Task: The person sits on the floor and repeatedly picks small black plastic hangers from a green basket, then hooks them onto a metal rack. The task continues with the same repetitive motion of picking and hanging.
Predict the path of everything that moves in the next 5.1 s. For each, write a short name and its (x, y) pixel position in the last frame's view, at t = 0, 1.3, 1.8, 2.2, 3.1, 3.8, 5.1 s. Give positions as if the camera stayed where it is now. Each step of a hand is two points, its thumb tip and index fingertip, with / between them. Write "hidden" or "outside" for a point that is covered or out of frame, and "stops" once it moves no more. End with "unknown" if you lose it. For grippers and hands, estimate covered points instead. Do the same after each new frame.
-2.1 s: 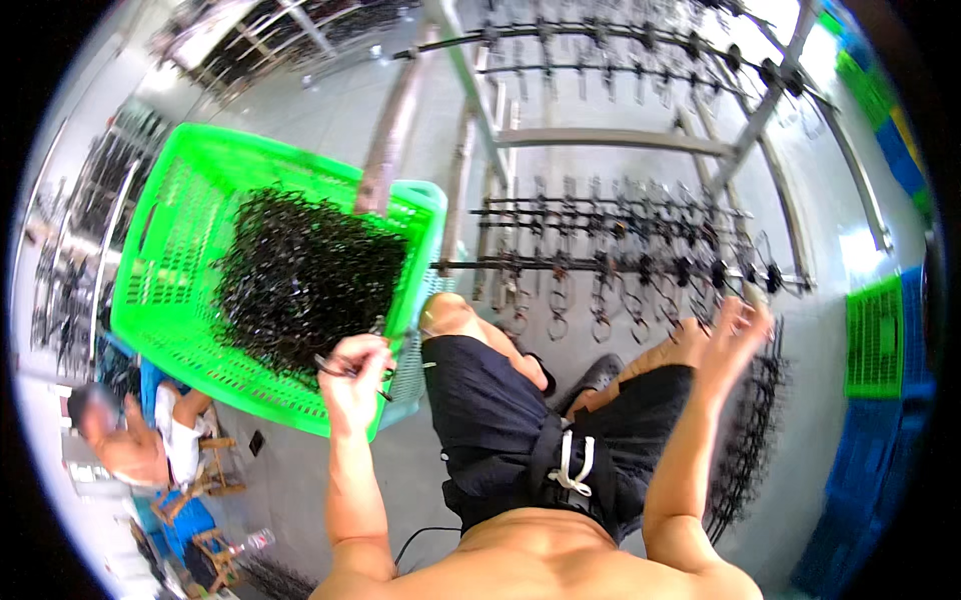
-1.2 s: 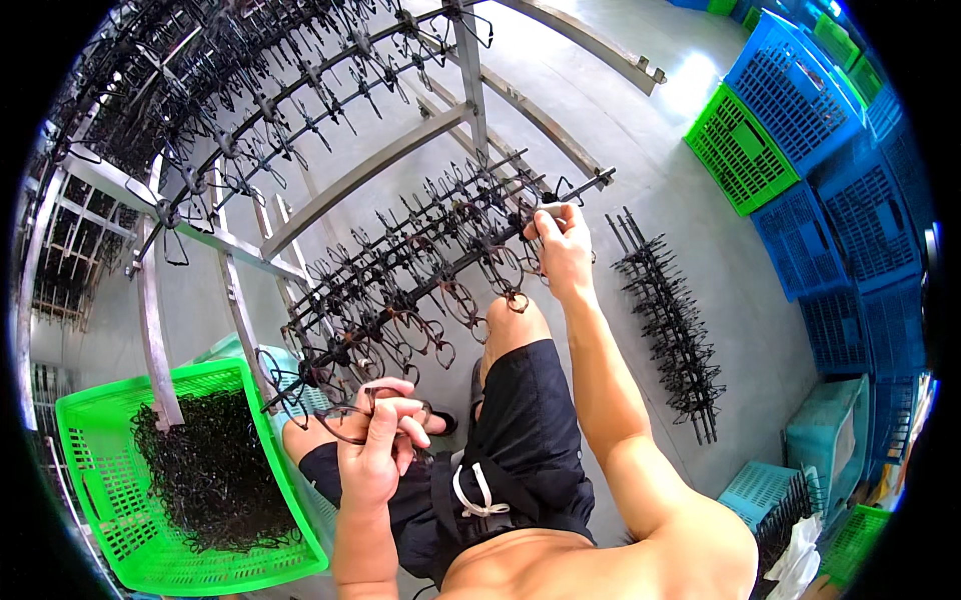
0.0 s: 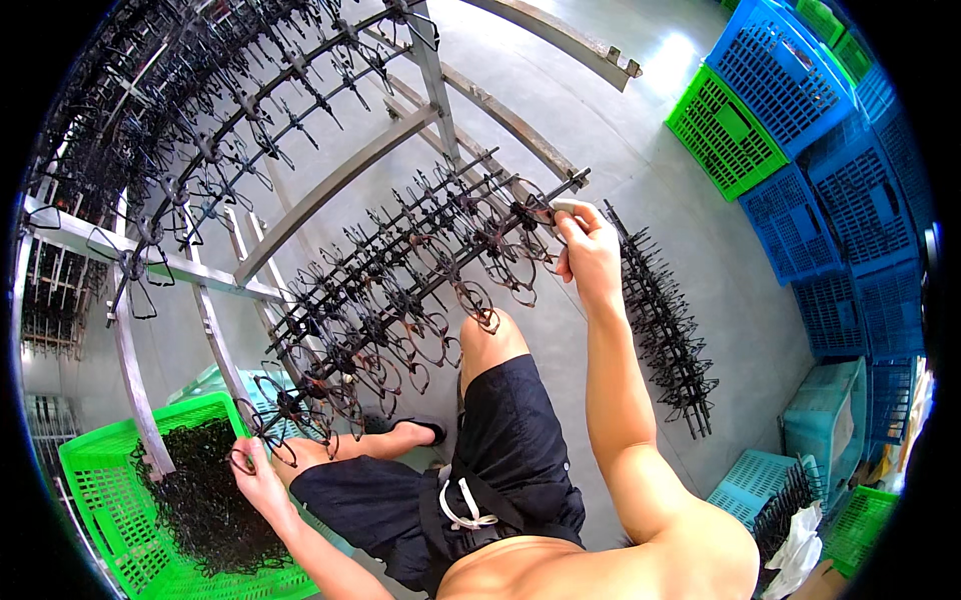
bunch of dark eyeglass frames: (258, 454) (271, 497) (303, 504) (332, 527) hidden hidden hidden
bunch of tortoiseshell eyeglass frames: hidden hidden hidden hidden hidden (244, 468) (244, 539)
dark eyeglass frame: hidden hidden (309, 435) (291, 418) (294, 435) (294, 435) hidden
left hand: (247, 439)/(246, 438) (250, 485)/(271, 468) (299, 495)/(286, 474) (318, 529)/(316, 518) (237, 485)/(237, 488) (253, 459)/(253, 459) (242, 544)/(246, 539)
right hand: (564, 214)/(556, 211) (592, 276)/(611, 255) (320, 445)/(312, 421) (294, 423)/(298, 407) (329, 408)/(330, 402) (345, 398)/(342, 388) (278, 501)/(262, 476)

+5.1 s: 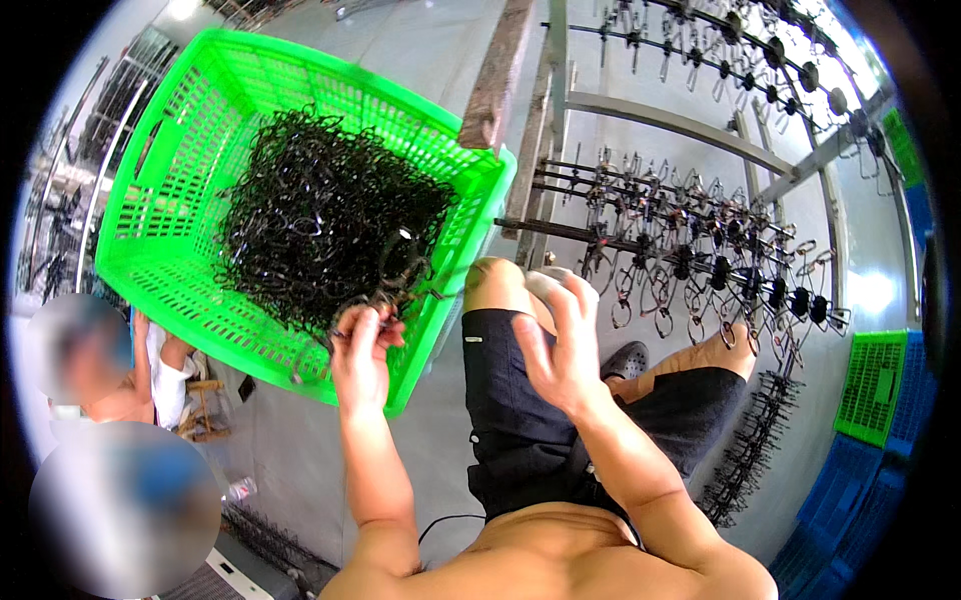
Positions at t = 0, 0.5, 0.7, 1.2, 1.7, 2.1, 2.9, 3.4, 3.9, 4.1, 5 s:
bunch of tortoiseshell eyeglass frames: (375, 307) (505, 328) (569, 346) (574, 352) (602, 407) (638, 396) (627, 398) (636, 378) (653, 381) (663, 372) (723, 367)
left hand: (367, 311)/(377, 310) (506, 327)/(518, 309) (568, 346)/(570, 345) (589, 340)/(588, 333) (607, 397)/(631, 385) (644, 399)/(652, 355) (630, 368)/(641, 355) (647, 389)/(650, 358) (671, 381)/(669, 375) (688, 366)/(691, 332) (720, 346)/(712, 340)
right hand: (524, 317)/(541, 279) (679, 337)/(677, 331) (707, 286)/(708, 280) (697, 274)/(699, 276) (697, 347)/(673, 352) (719, 419)/(704, 403) (734, 286)/(736, 285) (734, 281)/(735, 285) (713, 401)/(732, 356) (774, 340)/(773, 331) (772, 295)/(776, 294)

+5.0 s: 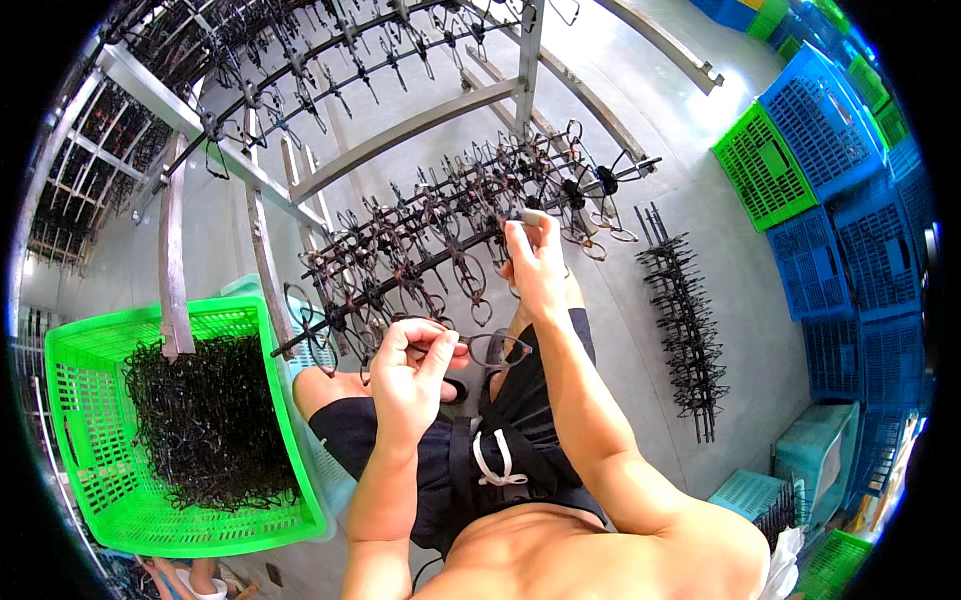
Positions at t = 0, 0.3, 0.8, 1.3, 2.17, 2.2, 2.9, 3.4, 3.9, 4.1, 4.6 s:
bunch of tortoiseshell eyeglass frames: (473, 348) (499, 314) (567, 205) (568, 193) hidden hidden hidden hidden hidden hidden hidden
bunch of dark round eyeglass frames: hidden hidden hidden hidden (236, 470) (238, 471) (260, 441) (197, 454) (230, 453) (249, 451) (326, 441)
dark eyeglass frame: hidden hidden hidden hidden hidden hidden (266, 415) (284, 402) (584, 232) (642, 194) (599, 198)
left hand: (451, 336)/(442, 337) (478, 326)/(450, 290) (221, 416)/(221, 418) (280, 378)/(266, 388) (214, 454)/(217, 450) (210, 457)/(212, 453) (247, 429)/(247, 425) (184, 477)/(178, 460) (213, 449)/(211, 432) (210, 471)/(207, 437) (340, 496)/(326, 468)
right hand: (516, 228)/(527, 219) (524, 291)/(515, 290) (573, 203)/(568, 200) (588, 194)/(582, 196) (314, 469)/(305, 456) (307, 469)/(295, 453) (263, 414)/(258, 397) (324, 429)/(288, 384) (612, 259)/(600, 240) (658, 213)/(656, 208) (610, 196)/(607, 191)

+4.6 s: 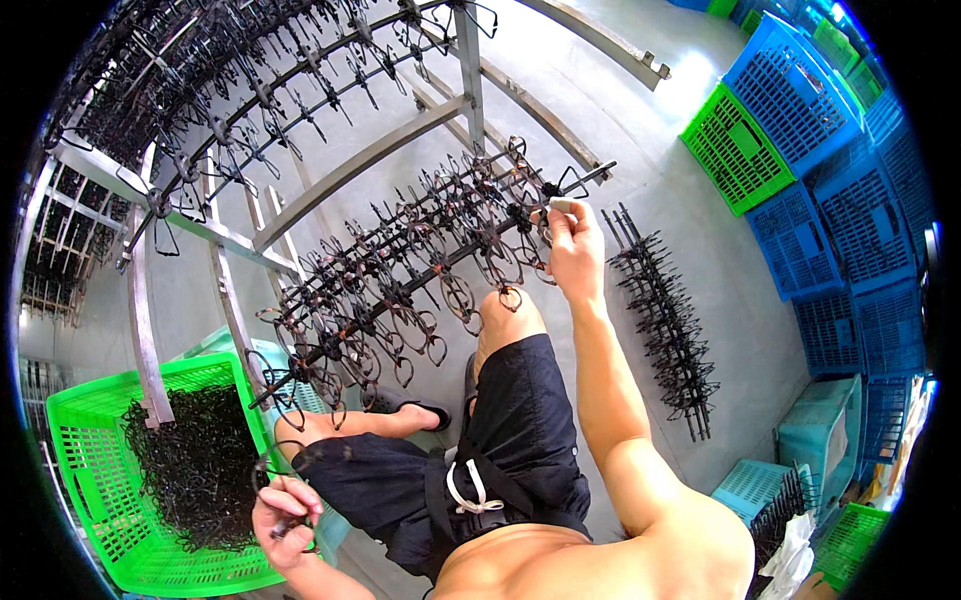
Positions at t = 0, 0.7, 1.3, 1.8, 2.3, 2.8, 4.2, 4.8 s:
bunch of dark round eyeglass frames: (293, 487) (384, 449) (257, 431) (269, 414) (264, 407) (262, 395) (262, 399) (272, 396)
left hand: (309, 536)/(297, 510) (392, 521)/(396, 496) (289, 429)/(262, 412) (272, 399)/(261, 401) (269, 391)/(259, 394) (275, 386)/(267, 389) (270, 388)/(262, 391) (279, 410)/(261, 391)
right hand: (554, 213)/(552, 209) (456, 373)/(433, 318) (605, 195)/(598, 192) (594, 190)/(588, 192) (587, 181)/(580, 186) (578, 169)/(574, 181) (574, 168)/(568, 186) (590, 199)/(583, 168)

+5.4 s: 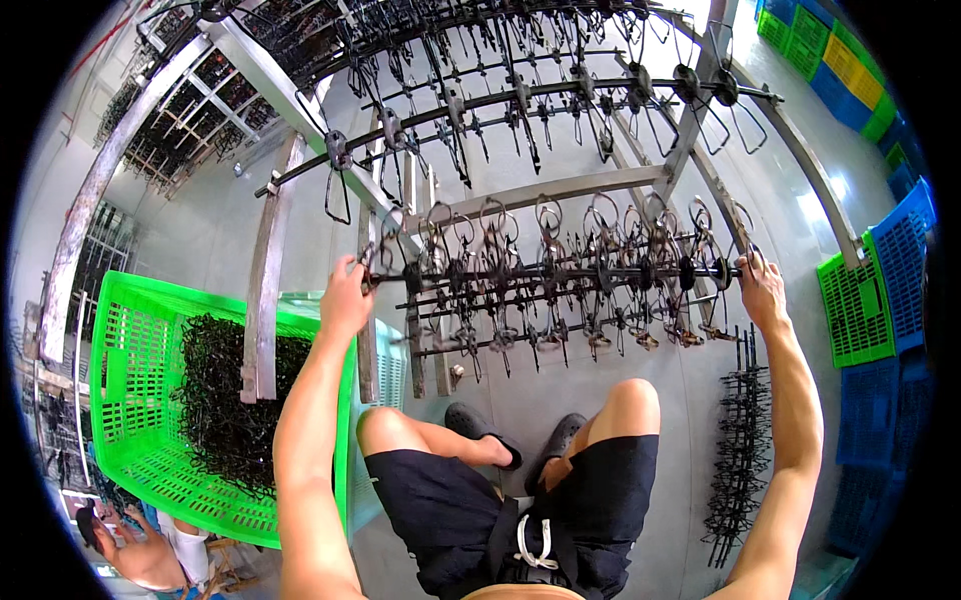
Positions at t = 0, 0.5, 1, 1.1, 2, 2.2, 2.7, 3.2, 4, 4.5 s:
black clip rod with round eyeglass frames: (548, 274) (558, 221) (557, 202) stops
black clip rod with angular eyeglass frames: (518, 94) (518, 94) (518, 94) (518, 94) (674, 203) (616, 311) (579, 332) (600, 329) (567, 345) (567, 345)
bunch of dark round eyeglass frames: (365, 276) (359, 261) (362, 335) (327, 300) (267, 272) (382, 475) (423, 432) (449, 402) (419, 458) (431, 459)
left hand: (373, 286)/(364, 273) (361, 266)/(353, 252) (369, 318)/(365, 312) (334, 282)/(332, 281) (263, 239)/(271, 231) (399, 478)/(399, 449) (429, 429)/(431, 418) (470, 417)/(468, 412) (419, 459)/(432, 441) (413, 459)/(430, 421)
right hand: (744, 273)/(742, 261) (718, 208)/(709, 193) (722, 166)/(721, 151) (733, 108)/(707, 102) (863, 287)/(853, 266) (813, 327)/(802, 313) (734, 301)/(726, 307) (764, 338)/(759, 328) (663, 398)/(666, 383) (448, 485)/(462, 453)

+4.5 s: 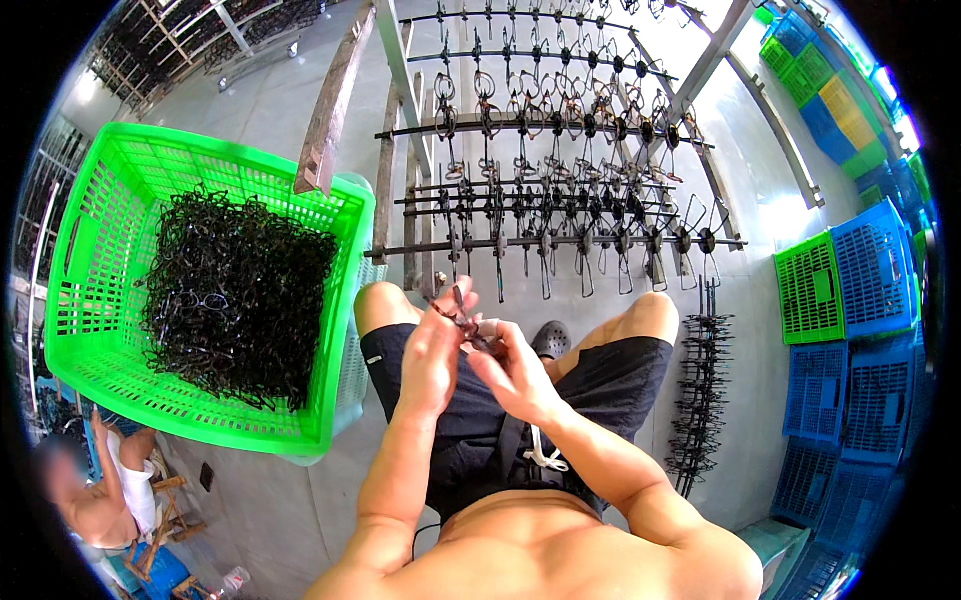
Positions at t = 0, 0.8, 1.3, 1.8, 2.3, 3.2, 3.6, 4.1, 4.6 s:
bunch of dark round eyeglass frames: (463, 321) (390, 319) (399, 333) (383, 327) (378, 296) hidden hidden hidden hidden
dark eyeglass frame: (471, 330) (459, 188) (455, 253) (454, 251) (452, 259) stops
tortoiseshell eyeglass frame: hidden hidden hidden hidden hidden hidden hidden (291, 326) (395, 370)
left hand: (447, 318)/(458, 284) (394, 315)/(405, 308) (417, 340)/(411, 333) (404, 341)/(376, 314) (412, 306)/(394, 305) (458, 229)/(461, 234) (439, 240)/(435, 242) (297, 321)/(292, 323) (367, 354)/(377, 345)
right hand: (472, 360)/(481, 328) (471, 209)/(465, 204) (465, 248)/(465, 247) (450, 245)/(456, 248) (456, 290)/(470, 262) (516, 247)/(525, 251) (522, 230)/(528, 243) (518, 244)/(542, 231) (427, 374)/(420, 372)

